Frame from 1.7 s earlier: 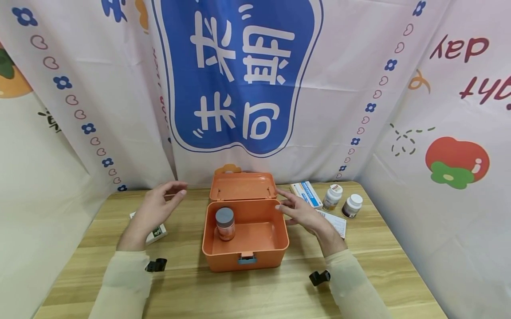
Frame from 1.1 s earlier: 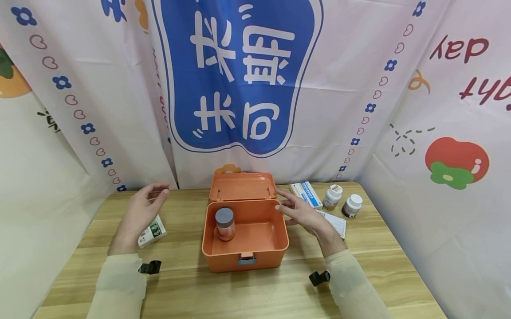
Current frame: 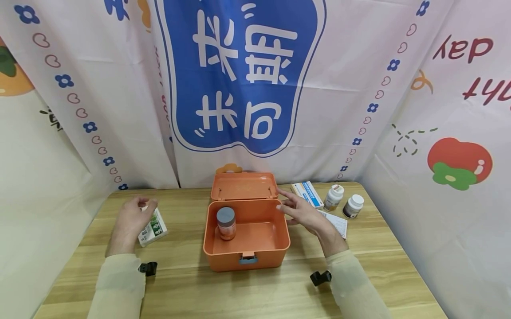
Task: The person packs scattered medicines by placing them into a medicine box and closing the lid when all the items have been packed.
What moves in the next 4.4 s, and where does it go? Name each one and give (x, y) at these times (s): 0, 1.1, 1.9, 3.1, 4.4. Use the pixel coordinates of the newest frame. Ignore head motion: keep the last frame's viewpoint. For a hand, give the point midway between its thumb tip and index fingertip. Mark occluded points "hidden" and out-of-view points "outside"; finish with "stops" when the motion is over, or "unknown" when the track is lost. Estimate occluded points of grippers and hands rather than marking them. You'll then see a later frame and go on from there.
white and green medicine carton: (152, 228) (153, 225) (155, 220) (162, 206) (183, 194)
left hand: (146, 198) (150, 214) (152, 214) (157, 203) (177, 194)

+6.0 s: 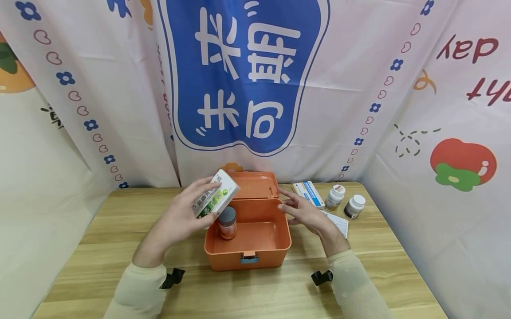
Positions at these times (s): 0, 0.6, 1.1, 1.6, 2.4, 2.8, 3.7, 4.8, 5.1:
white and green medicine carton: (216, 195) (230, 203) (239, 212) (240, 223) (240, 231) (240, 233) (237, 244) stops
left hand: (211, 199) (224, 210) (233, 219) (233, 228) (231, 239) (230, 240) (228, 228) (209, 199) (207, 200)

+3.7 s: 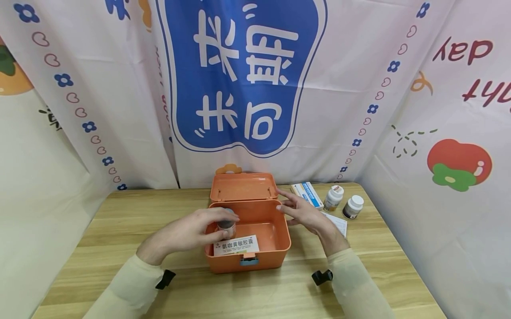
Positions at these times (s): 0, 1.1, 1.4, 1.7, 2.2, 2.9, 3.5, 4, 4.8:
left hand: (227, 229) (208, 201) (206, 201) (207, 203) stops
right hand: (269, 197) (269, 197) (269, 197) (269, 197) (270, 197) (271, 197) (284, 192) (296, 188) (318, 178)

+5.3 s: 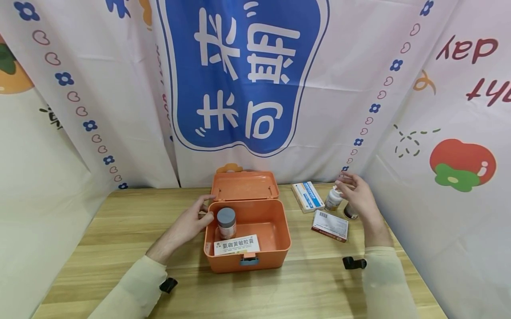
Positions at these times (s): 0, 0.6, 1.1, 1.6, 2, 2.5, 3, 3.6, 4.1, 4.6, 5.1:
white pill bottle with yellow label: (334, 198) (334, 198) (334, 198) (334, 198) (333, 197) (335, 196) (338, 192) (336, 185) (329, 182) (318, 181) (309, 180)
right hand: (332, 175) (340, 177) (336, 182) (332, 185) (329, 188) (331, 186) (336, 181) (334, 175) (326, 173) (316, 172) (306, 172)

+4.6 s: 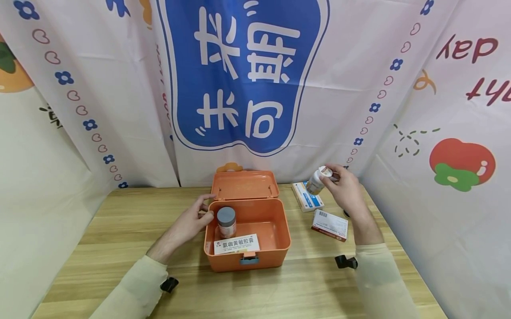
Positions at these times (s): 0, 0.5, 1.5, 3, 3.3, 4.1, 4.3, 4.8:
white pill bottle with yellow label: (318, 180) (309, 179) (292, 184) (273, 200) (273, 203) (271, 211) (271, 212) (271, 220)
right hand: (316, 171) (306, 171) (288, 175) (267, 190) (266, 193) (263, 201) stops

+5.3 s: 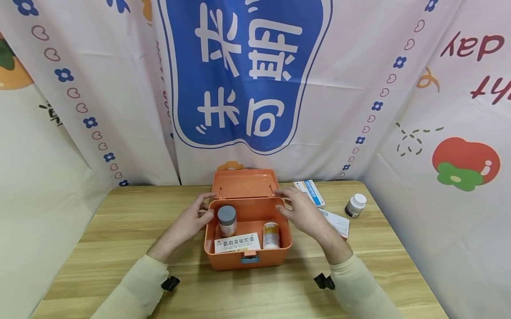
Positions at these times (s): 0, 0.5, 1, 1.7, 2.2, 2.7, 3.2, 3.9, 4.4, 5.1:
right hand: (267, 199) (266, 199) (265, 199) (282, 187) (297, 183) (310, 180) (321, 178) (334, 178) (343, 179) (352, 186)

